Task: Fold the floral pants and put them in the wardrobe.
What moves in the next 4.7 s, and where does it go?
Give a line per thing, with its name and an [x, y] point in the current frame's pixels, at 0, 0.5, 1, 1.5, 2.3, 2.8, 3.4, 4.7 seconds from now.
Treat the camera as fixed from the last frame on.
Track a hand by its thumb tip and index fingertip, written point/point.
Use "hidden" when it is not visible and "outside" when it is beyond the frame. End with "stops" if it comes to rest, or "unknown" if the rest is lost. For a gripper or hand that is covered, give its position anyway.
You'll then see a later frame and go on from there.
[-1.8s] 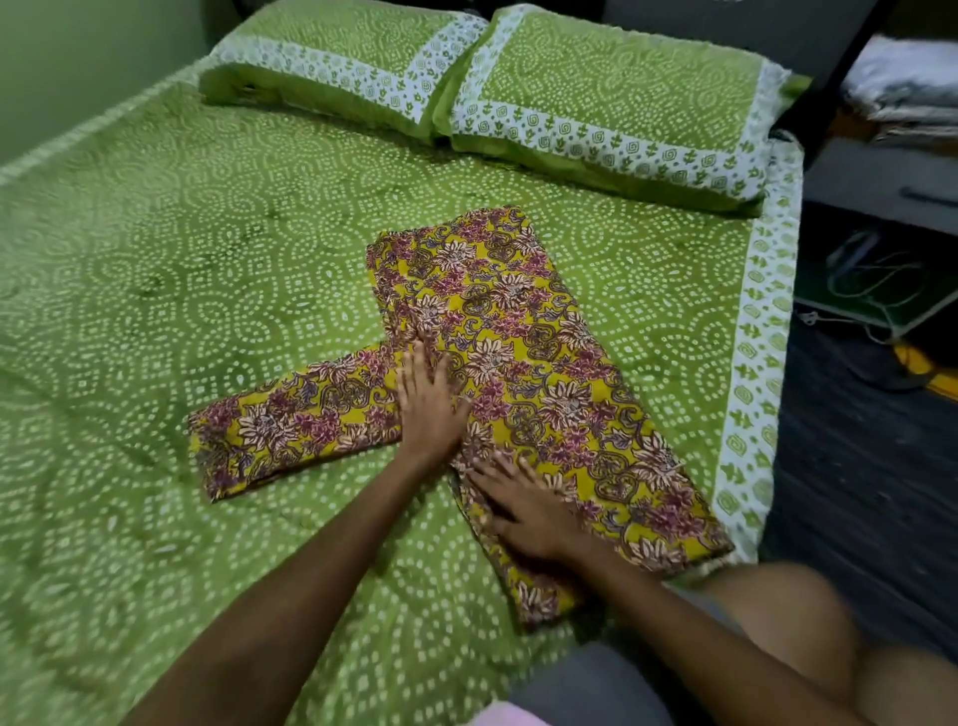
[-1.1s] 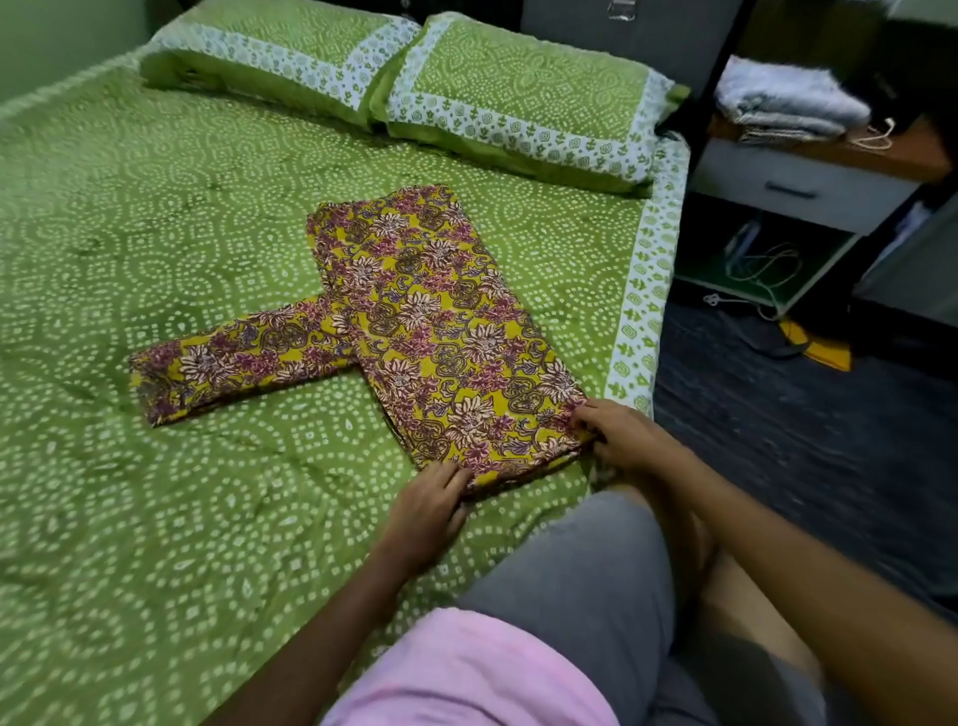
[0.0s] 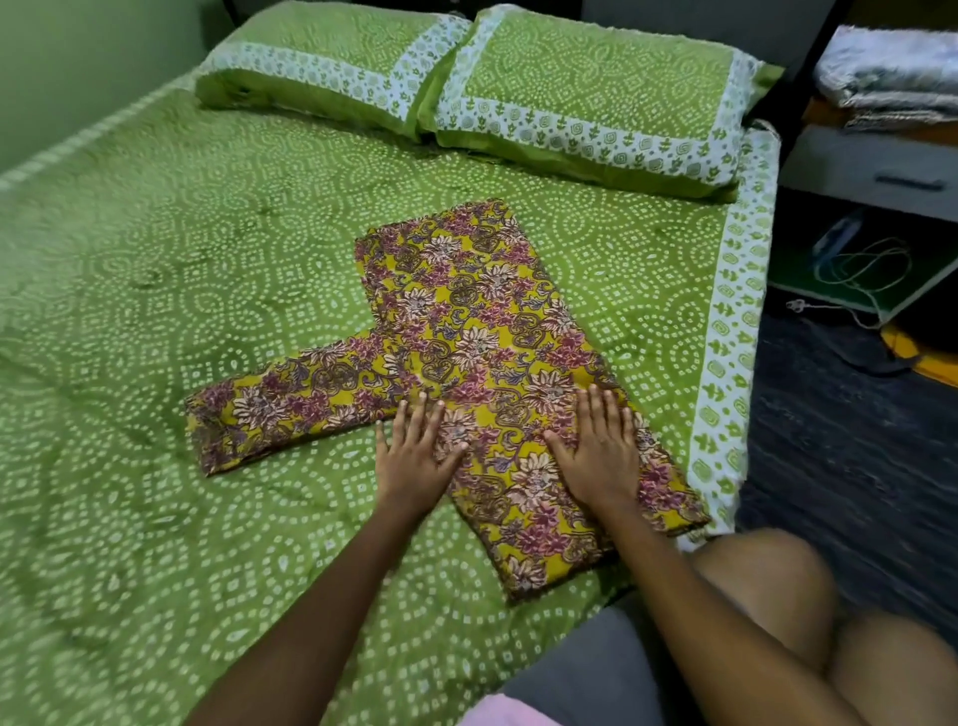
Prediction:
yellow and maroon floral pants: [486, 382] [478, 377] [476, 377] [494, 378] [492, 380] [492, 380] [488, 385] [508, 389]
left hand: [460, 444]/[430, 400] [292, 436]/[315, 434] [303, 326]/[330, 337] [494, 409]/[481, 342] [440, 322]/[423, 300] [396, 334]/[388, 341] [406, 331]/[405, 341] [421, 339]/[431, 319]
right hand: [550, 431]/[589, 387] [548, 432]/[590, 395] [540, 421]/[561, 397] [570, 336]/[544, 367] [534, 358]/[566, 354] [553, 371]/[578, 345] [528, 327]/[561, 326] [503, 325]/[490, 297]

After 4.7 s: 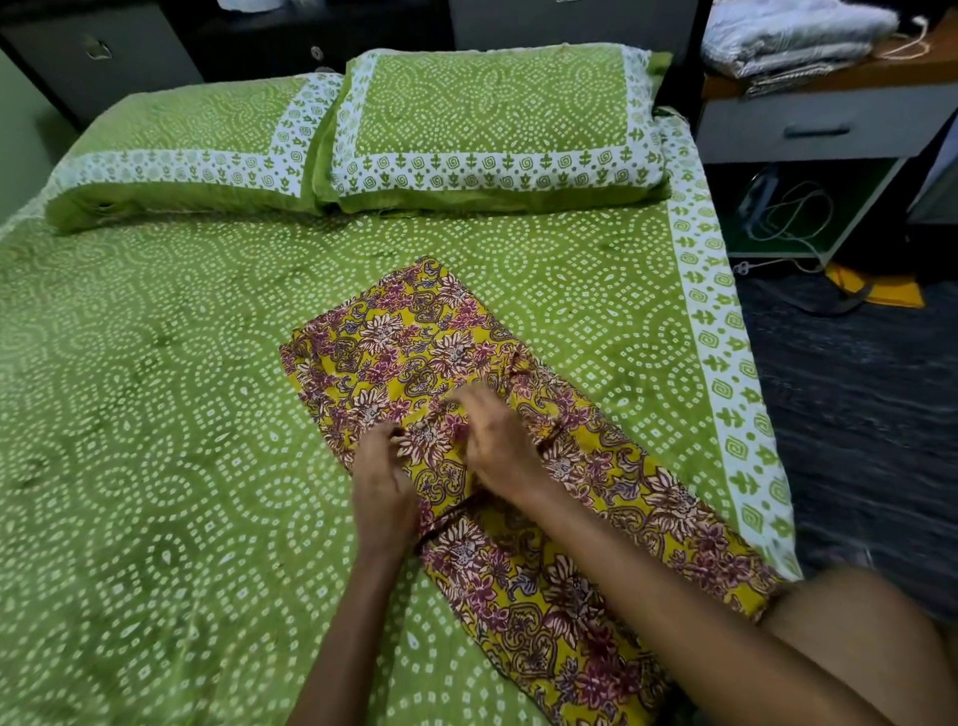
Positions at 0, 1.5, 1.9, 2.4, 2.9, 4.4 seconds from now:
yellow and maroon floral pants: [509, 486] [496, 494] [476, 461] [457, 435] [458, 448] [459, 517]
left hand: [391, 460]/[396, 428] outside/[604, 678] [504, 619]/[511, 608] [466, 551]/[464, 547] [466, 593]/[479, 613] [492, 670]/[471, 596]
right hand: [481, 414]/[456, 385] [785, 564]/[693, 537] [662, 454]/[670, 479] [637, 459]/[647, 473] [637, 485]/[649, 502] [529, 681]/[516, 577]

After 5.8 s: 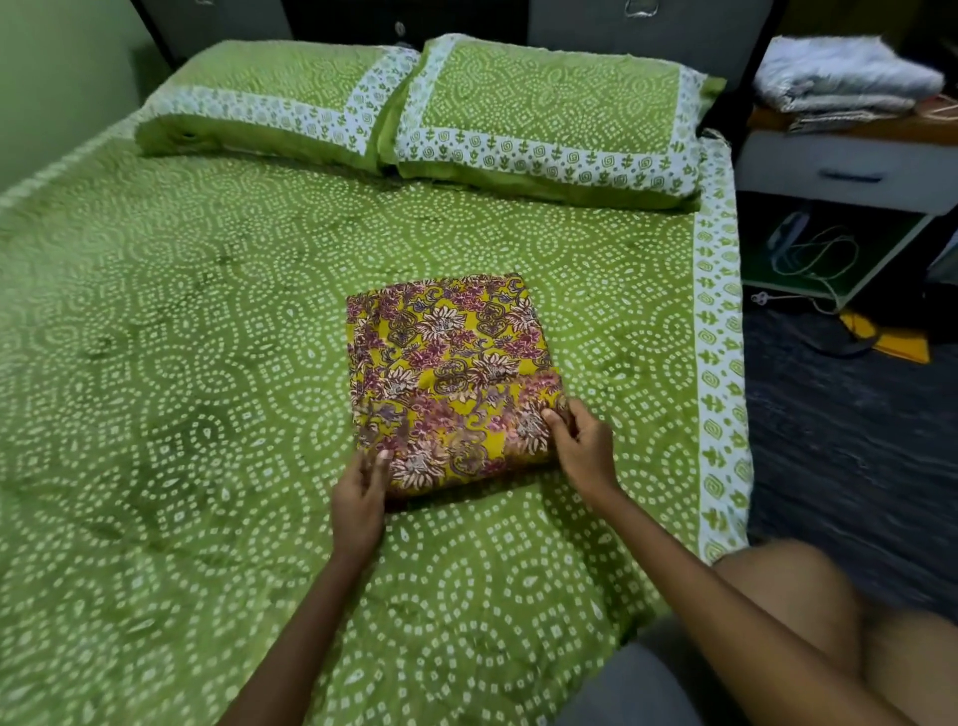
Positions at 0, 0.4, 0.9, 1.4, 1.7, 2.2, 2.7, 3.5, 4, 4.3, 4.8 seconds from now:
yellow and maroon floral pants: [452, 382] [451, 429] [456, 452] [456, 452] [456, 452] [456, 452] [456, 452] [459, 456] [446, 406] [449, 393] [461, 468]
left hand: [382, 454]/[390, 453] [374, 491]/[368, 513] [438, 514]/[443, 460] [440, 519]/[407, 465] [433, 486]/[412, 440] [434, 422]/[432, 384] [378, 362]/[363, 336] [358, 504]/[414, 489] [348, 449]/[378, 455] [379, 429]/[373, 438] [378, 466]/[376, 475]
right hand: [550, 415]/[555, 430] [559, 464]/[556, 481] [478, 506]/[480, 469] [476, 501]/[510, 443] [493, 476]/[511, 424] [476, 435]/[461, 402] [485, 359]/[496, 328] [596, 521]/[540, 467] [530, 389]/[524, 409] [526, 401]/[546, 387] [538, 437]/[543, 448]

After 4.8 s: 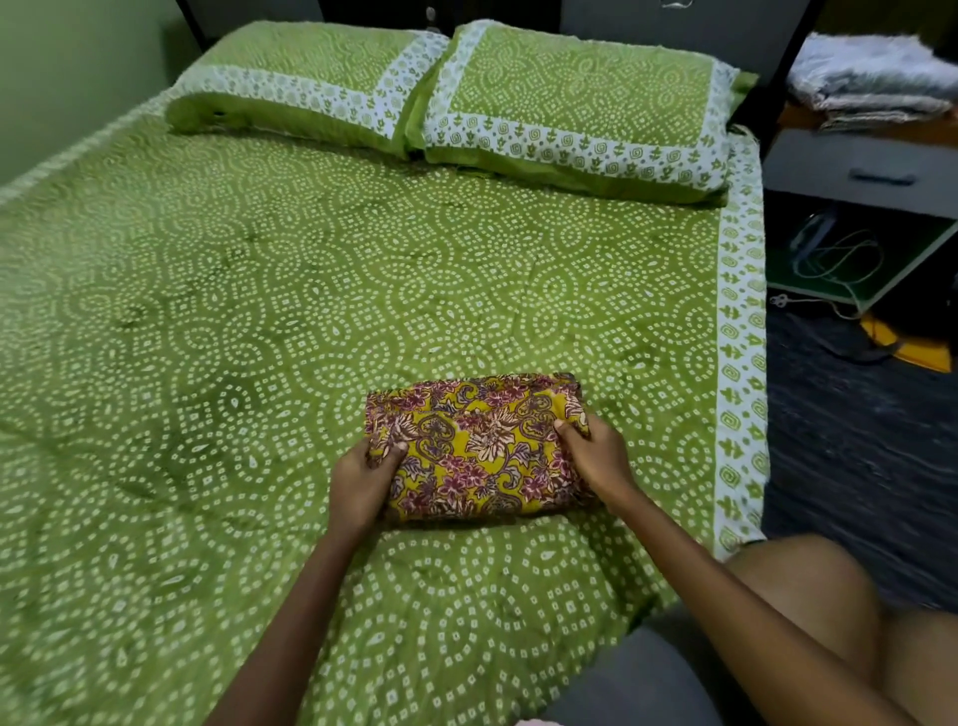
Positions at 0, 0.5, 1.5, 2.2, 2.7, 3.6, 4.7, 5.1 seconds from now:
yellow and maroon floral pants: [479, 446] [475, 438] [479, 441] [481, 441] [526, 426] outside hidden hidden
left hand: [399, 440]/[396, 449] [387, 430]/[377, 443] [456, 409]/[433, 374] [429, 445]/[369, 423] [467, 391]/[479, 406] outside outside outside
right hand: [557, 420]/[560, 431] [567, 397]/[578, 399] [507, 407]/[533, 370] [538, 436]/[589, 408] [597, 408]/[601, 410] outside unknown

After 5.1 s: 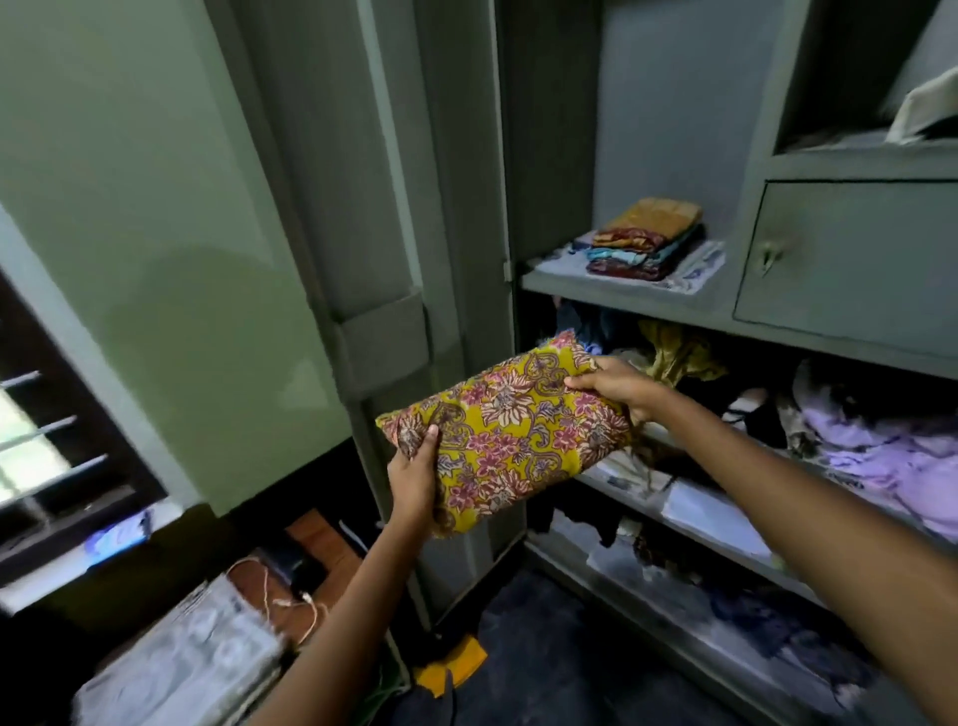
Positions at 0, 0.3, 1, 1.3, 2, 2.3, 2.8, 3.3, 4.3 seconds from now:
yellow and maroon floral pants: [506, 430] [558, 320] [619, 192] [638, 191] [638, 195] [643, 210] stops
left hand: [435, 436]/[435, 437] [503, 325]/[506, 332] [592, 203]/[603, 204] [623, 213]/[633, 213] [623, 222]/[631, 221] [587, 204]/[589, 226] [659, 223]/[645, 215] [661, 233]/[629, 214] [602, 251]/[604, 251]
right hand: [564, 388]/[563, 382] [603, 289]/[602, 287] [660, 164]/[665, 162] [673, 162]/[675, 160] [665, 184]/[658, 182] [663, 185]/[673, 179] [650, 206]/[656, 199] [626, 207]/[648, 198] [642, 262]/[648, 250]

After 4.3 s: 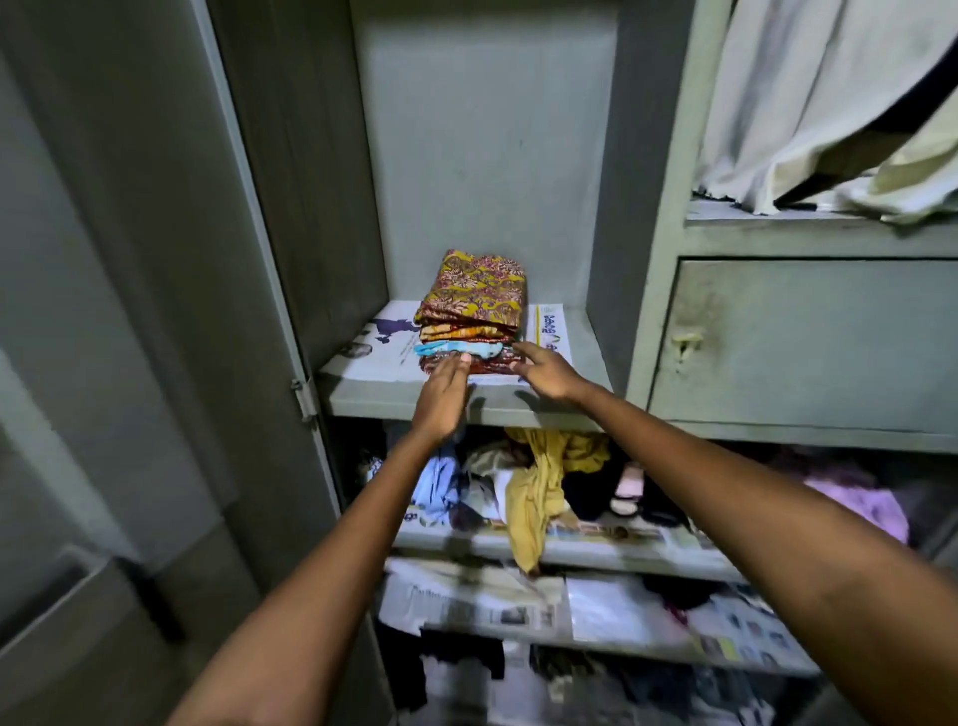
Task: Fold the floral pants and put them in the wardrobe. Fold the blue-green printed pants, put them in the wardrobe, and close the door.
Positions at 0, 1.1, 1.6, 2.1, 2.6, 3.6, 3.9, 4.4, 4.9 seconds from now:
left hand: [465, 358]/[458, 352] outside unknown
right hand: [514, 362]/[511, 342] outside unknown

